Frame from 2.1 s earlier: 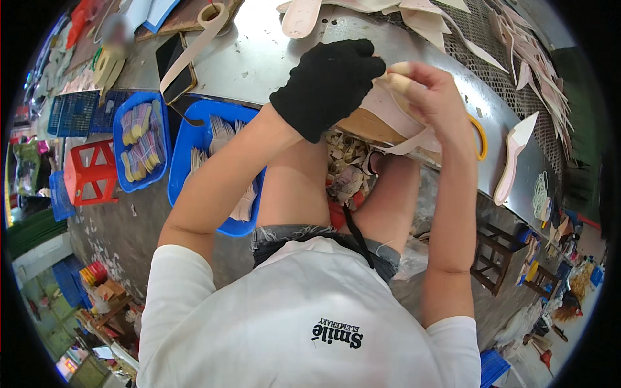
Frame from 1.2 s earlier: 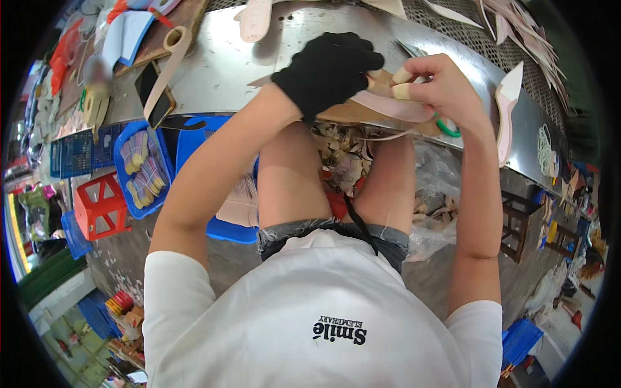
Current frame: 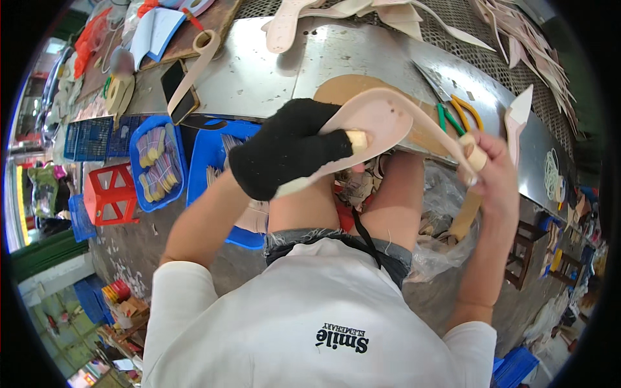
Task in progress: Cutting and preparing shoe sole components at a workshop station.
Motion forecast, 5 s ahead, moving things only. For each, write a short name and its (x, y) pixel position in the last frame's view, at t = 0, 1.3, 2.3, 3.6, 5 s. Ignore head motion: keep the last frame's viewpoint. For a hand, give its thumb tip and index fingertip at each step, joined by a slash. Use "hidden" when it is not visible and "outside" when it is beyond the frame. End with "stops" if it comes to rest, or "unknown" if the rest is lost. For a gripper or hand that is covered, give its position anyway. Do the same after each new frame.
pink and cream pointed insole: (349, 136) (333, 152) (310, 191) (303, 194) (350, 173)
green and yellow handled scissors: (446, 99) (446, 99) (443, 101) (433, 148) (452, 128)
short beige binding strip: (441, 138) (385, 141) (367, 152) hidden hidden
left hand: (361, 146)/(360, 148) (353, 116)/(371, 110) (312, 143)/(323, 139) (310, 145)/(325, 142) (370, 173)/(367, 163)
right hand: (463, 145)/(455, 147) (389, 163)/(383, 136) (463, 122)/(467, 102) (434, 172)/(449, 165) (370, 95)/(366, 92)

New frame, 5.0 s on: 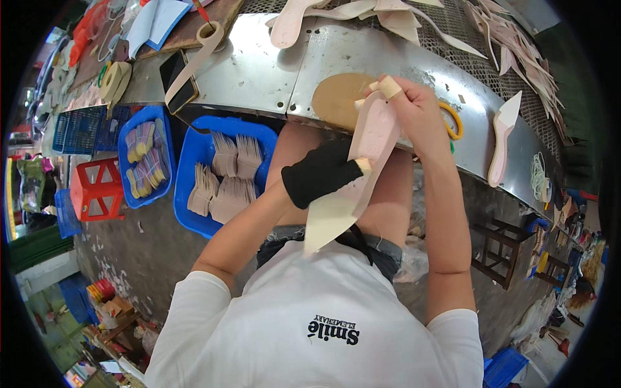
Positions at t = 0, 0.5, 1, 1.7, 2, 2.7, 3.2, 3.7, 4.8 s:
pink and cream pointed insole: (361, 160) (364, 135) (373, 134) (366, 130) (357, 133) (450, 100) (503, 136) stops
long beige binding strip: (184, 76) (184, 76) (184, 76) (184, 76) (184, 76) (184, 76) (178, 87) (274, 119) (287, 145)
left hand: (370, 167)/(366, 159) (354, 139)/(359, 136) (352, 166)/(358, 146) (357, 170)/(358, 148) (353, 160)/(355, 143) (351, 114)/(391, 146) (227, 66)/(196, 54) (288, 216)/(295, 189) (262, 158)/(257, 145)
right hand: (374, 94)/(370, 91) (401, 99)/(393, 105) (429, 92)/(419, 94) (383, 79)/(410, 53) (383, 76)/(406, 55) (450, 131)/(455, 122) (501, 145)/(509, 140) (301, 129)/(302, 126) (336, 197)/(341, 189)

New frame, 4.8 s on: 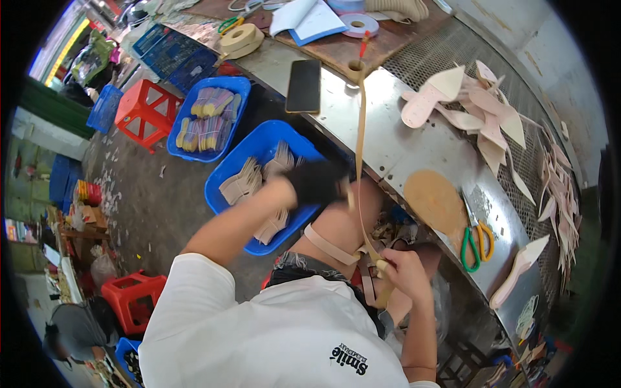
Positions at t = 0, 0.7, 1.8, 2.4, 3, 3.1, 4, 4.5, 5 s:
pink and cream pointed insole: (432, 95) (432, 95) (432, 95) (432, 95) (440, 91) (443, 85) (450, 203) stops
green and yellow handled scissors: (473, 223) (473, 226) (417, 292) (495, 232) stops
beige tape roll: (357, 68) (429, 76) (429, 242) (460, 207) hidden hidden hidden hidden hidden
long beige binding strip: (360, 199) (371, 181) (376, 257) (442, 238) (430, 263) (430, 254) (448, 257) (438, 240) (445, 239)
left hand: (341, 200)/(340, 186) (413, 84)/(418, 90) (404, 254)/(408, 251) (453, 223)/(457, 210) (455, 73)/(447, 65) (450, 58)/(446, 53) (431, 184)/(439, 169) (440, 183)/(448, 169) (442, 184)/(451, 176)
right hand: (379, 262)/(386, 257) (473, 257)/(483, 243) (402, 308)/(407, 301) (453, 243)/(455, 230) (460, 253)/(456, 252) (469, 251)/(465, 248) (477, 236)/(479, 232) (459, 191)/(461, 185) (459, 193)/(463, 188)

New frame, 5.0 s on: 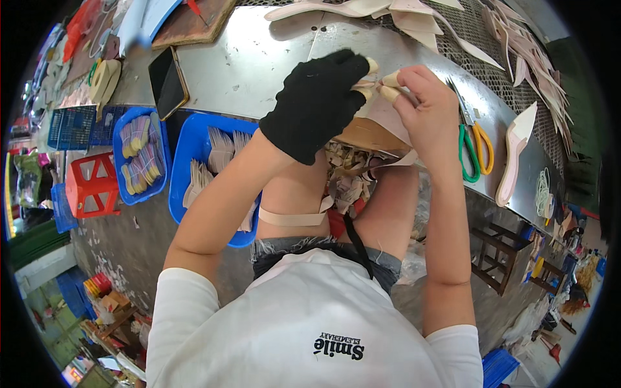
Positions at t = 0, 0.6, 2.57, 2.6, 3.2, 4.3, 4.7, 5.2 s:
pink and cream pointed insole: (383, 112) (396, 121) (369, 176) (371, 175) (384, 171) (346, 198) (345, 156) (353, 153)
green and yellow handled scissors: (469, 121) (469, 121) (469, 121) (469, 121) (469, 121) (468, 123) (407, 220) (435, 172)
long beige binding strip: (403, 160) (400, 166) (407, 152) (407, 152) (407, 146) (384, 186) (374, 113) (314, 227)
left hand: (361, 93)/(369, 77) (377, 98)/(396, 93) (373, 131)/(382, 142) (371, 126)/(381, 136) (387, 97)/(395, 99) (331, 129)/(377, 143) (312, 107)/(347, 107) (343, 112)/(356, 110)
right hand: (395, 94)/(396, 85) (408, 114)/(410, 108) (413, 183)/(414, 177) (408, 179)/(409, 175) (403, 166)/(408, 158) (470, 153)/(481, 143) (384, 241)/(400, 215) (418, 191)/(432, 185)

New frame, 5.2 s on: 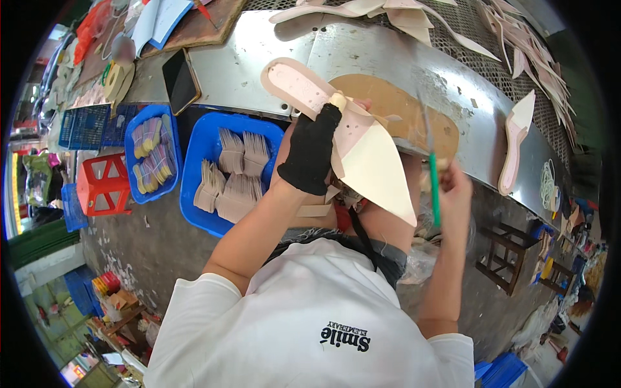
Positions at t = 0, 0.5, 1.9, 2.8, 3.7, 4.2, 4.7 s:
pink and cream pointed insole: (349, 136) (374, 144) (393, 146) (391, 145) (360, 116) (388, 142) (520, 139)
green and yellow handled scissors: (432, 155) (452, 109) stops
long beige binding strip: (315, 209) (323, 212) (400, 176) hidden (312, 214) (402, 178) (380, 133)
left hand: (339, 100)/(353, 100) (386, 122)/(385, 117) (388, 141)/(391, 116) (380, 182)/(387, 159) (345, 121)/(350, 111) (361, 131)/(391, 147) (369, 146)/(375, 133)
right hand: (417, 177)/(431, 171) (390, 153)/(399, 159) (419, 97)/(420, 104) (435, 98)/(440, 84) (392, 142)/(392, 140) (426, 135)/(431, 114) (507, 153)/(524, 144)

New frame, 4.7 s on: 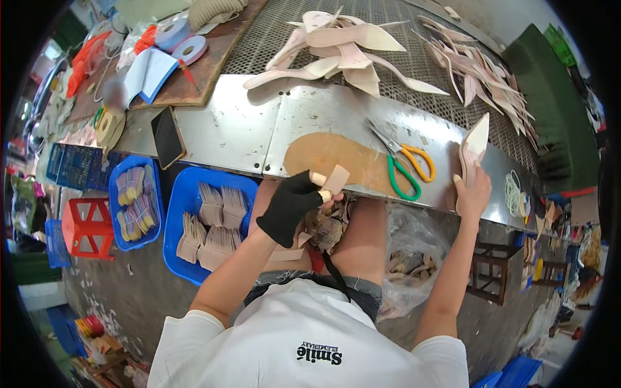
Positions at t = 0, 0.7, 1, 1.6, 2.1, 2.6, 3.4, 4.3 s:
pink and cream pointed insole: (406, 80) (406, 80) (401, 72) (393, 130) (372, 139) (372, 137) (332, 159) (330, 165)
green and yellow handled scissors: (396, 149) (421, 132) (432, 138) stops
long beige binding strip: (335, 181) (302, 165) (304, 165) (317, 179) (360, 207) (376, 216) (342, 215) (340, 197)
left hand: (326, 194)/(331, 182) (301, 145)/(296, 141) (300, 147)/(296, 143) (306, 191)/(303, 187) (362, 202)/(362, 196) (361, 121)/(358, 118) (311, 148)/(313, 129) (309, 154)/(311, 135)
right hand: (460, 177)/(477, 163) (415, 137)/(420, 127) (395, 73)/(398, 66) (404, 145)/(399, 130) (386, 192)/(383, 173) (419, 183)/(414, 179) (362, 159)/(359, 151) (336, 147)/(336, 140)

